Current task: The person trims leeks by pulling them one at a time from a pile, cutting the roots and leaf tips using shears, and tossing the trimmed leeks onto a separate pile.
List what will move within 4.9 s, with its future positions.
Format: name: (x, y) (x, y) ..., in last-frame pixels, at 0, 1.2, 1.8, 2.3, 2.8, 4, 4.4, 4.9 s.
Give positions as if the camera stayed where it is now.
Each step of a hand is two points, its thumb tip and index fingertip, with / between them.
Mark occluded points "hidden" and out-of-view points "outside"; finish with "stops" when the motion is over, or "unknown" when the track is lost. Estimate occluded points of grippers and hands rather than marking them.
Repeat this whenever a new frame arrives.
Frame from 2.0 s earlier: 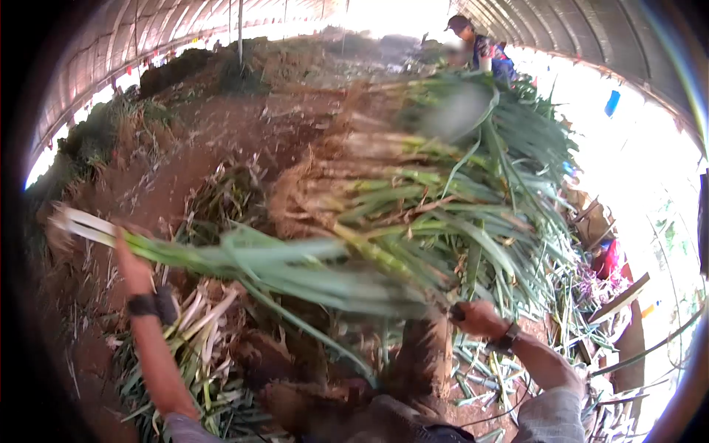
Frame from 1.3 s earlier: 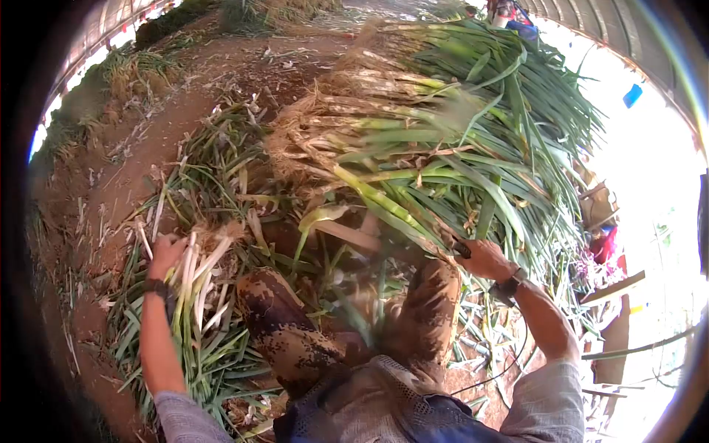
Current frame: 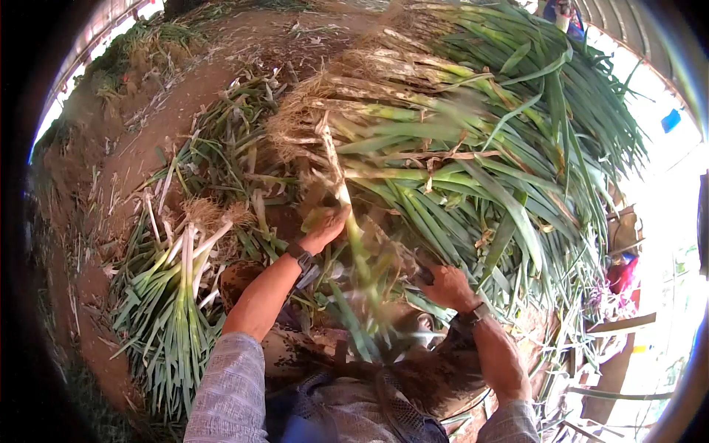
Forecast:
muddy hand tool with dark handle: (404, 260) (398, 243) (407, 239) (386, 241) (381, 235) (384, 234) (388, 228) (395, 230)
leek with green leaves: (357, 244) (334, 245) (359, 249) (360, 262) (362, 267) (359, 264) (359, 267) (366, 255)
left hand: (355, 209)/(347, 201) (329, 181)/(325, 185) (361, 205)/(357, 208) (347, 213)/(342, 214) (358, 231)/(353, 234) (323, 179)/(344, 218) (326, 182)/(349, 220) (336, 189)/(346, 200)
right hand: (418, 280)/(421, 261) (412, 268)/(423, 254) (418, 265)/(430, 249) (403, 267)/(414, 261) (395, 252)/(400, 239) (404, 262)/(415, 247) (405, 255)/(417, 242) (409, 256)/(421, 237)

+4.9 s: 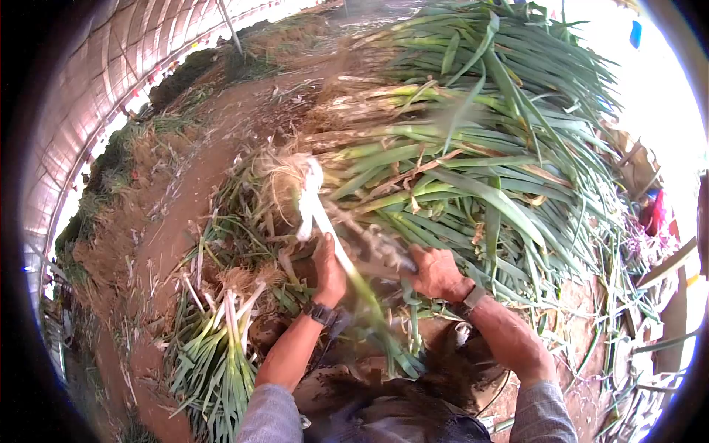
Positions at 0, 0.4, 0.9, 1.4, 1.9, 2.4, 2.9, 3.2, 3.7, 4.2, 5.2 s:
muddy hand tool with dark handle: (385, 250) (384, 255) (408, 251) (431, 253) (462, 249) (492, 244) (482, 250) (484, 260) (482, 266) (461, 304) (411, 270)
leek with green leaves: (354, 277) (354, 285) (314, 277) (185, 275) hidden hidden hidden hidden hidden hidden hidden
leek with green leaves: hidden hidden (388, 193) (388, 193) (388, 193) (388, 193) (388, 193) (397, 191) (380, 230) (330, 281) (372, 256)
left hand: (325, 230)/(339, 238) (337, 239)/(341, 246) (275, 215)/(288, 229) (197, 245)/(193, 248) (439, 370)/(450, 369) outside/(393, 435) (383, 200)/(390, 202) (370, 184)/(378, 190) (353, 231)/(358, 231) (300, 262)/(304, 261) (334, 222)/(348, 217)
right hand: (403, 270)/(412, 250) (406, 271)/(415, 257) (419, 274)/(429, 262) (443, 276)/(455, 270) (447, 274)/(455, 264) (504, 270)/(515, 266) (492, 272)/(505, 264) (495, 282)/(507, 275) (493, 285)/(503, 278) (475, 320)/(482, 308) (427, 285)/(435, 275)

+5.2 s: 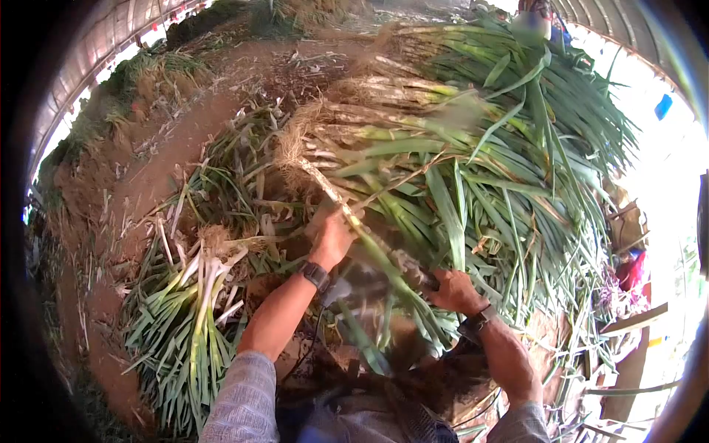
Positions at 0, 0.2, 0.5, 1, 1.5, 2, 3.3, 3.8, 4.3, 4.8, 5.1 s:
muddy hand tool with dark handle: (410, 267) (415, 269) (421, 284) (414, 280) (404, 265) (399, 254) (396, 254) (398, 267) (428, 243) (412, 230) (420, 237)
leek with green leaves: (371, 244) (381, 250) (341, 222) (349, 227) (352, 226) (363, 231) (367, 265) (373, 279) (205, 196) (117, 274) hidden
left hand: (342, 200)/(356, 198) (368, 226)/(373, 230) (321, 183)/(321, 189) (332, 191)/(331, 193) (315, 189)/(337, 191) (347, 205)/(354, 201) (358, 233)/(363, 236) (368, 263)/(372, 261) (162, 118)/(168, 129) (143, 223)/(140, 213) (320, 202)/(318, 210)
right hand: (423, 285)/(431, 277) (429, 285)/(438, 280) (435, 296)/(441, 285) (426, 292)/(433, 282) (415, 281)/(422, 269) (409, 269)/(420, 261) (411, 279)/(421, 268) (418, 287)/(424, 278) (434, 271)/(443, 262) (420, 252)/(431, 248) (425, 256)/(432, 252)

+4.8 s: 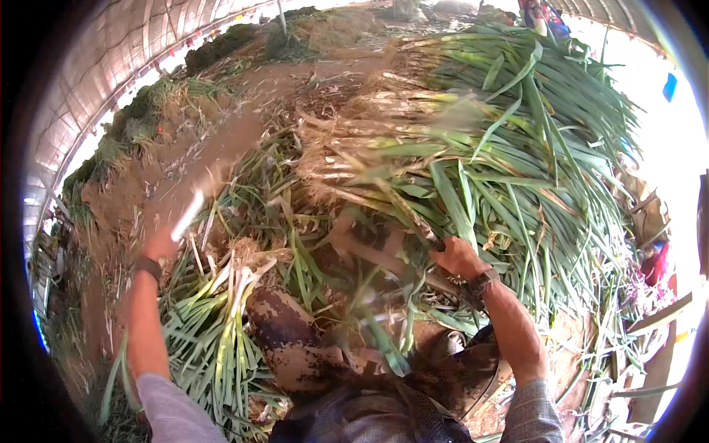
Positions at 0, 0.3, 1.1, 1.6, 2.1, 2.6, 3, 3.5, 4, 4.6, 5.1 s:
muddy hand tool with dark handle: (424, 230) (429, 235) (440, 246) (441, 275) (411, 248) (416, 247) (405, 245) (403, 241) (396, 240) (379, 246) (385, 239)
leek with green leaves: hidden (401, 208) (413, 235) (397, 258) (390, 253) (365, 244) (355, 241) (366, 239) (360, 258) (352, 265) (339, 260)
left hand: (176, 228)/(174, 220) (337, 208)/(336, 216) (408, 231)/(412, 232) (391, 242)/(400, 247) (384, 239)/(379, 243) (348, 191)/(352, 190) (335, 184)/(349, 196) (352, 193)/(360, 191) (352, 211)/(358, 219) (324, 202)/(341, 226) (327, 204)/(341, 228)
right hand: (432, 251)/(444, 248) (434, 252)/(443, 250) (453, 267)/(464, 258) (456, 285)/(461, 278) (420, 262)/(432, 258) (426, 265)/(434, 252) (420, 265)/(425, 253) (418, 256)/(427, 249) (411, 261)/(418, 249) (405, 262)/(411, 249) (400, 262)/(406, 247)

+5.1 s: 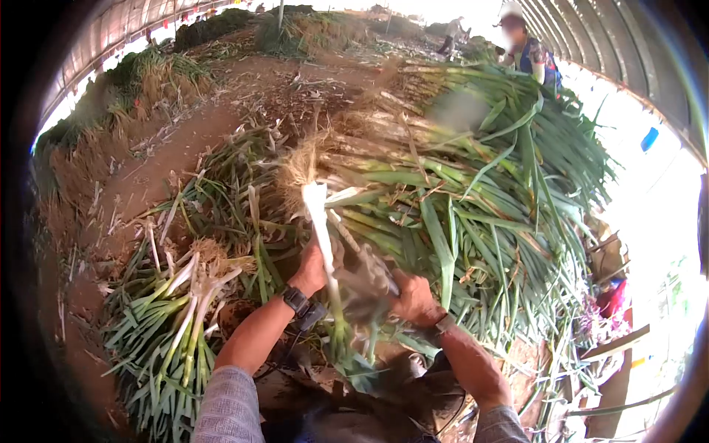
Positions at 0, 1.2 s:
muddy hand tool with dark handle: (371, 266) (340, 263)
leek with green leaves: (333, 288) (310, 278)
left hand: (317, 223)/(328, 250) (270, 191)/(295, 217)
right hand: (386, 290)/(391, 276) (376, 302)/(381, 285)

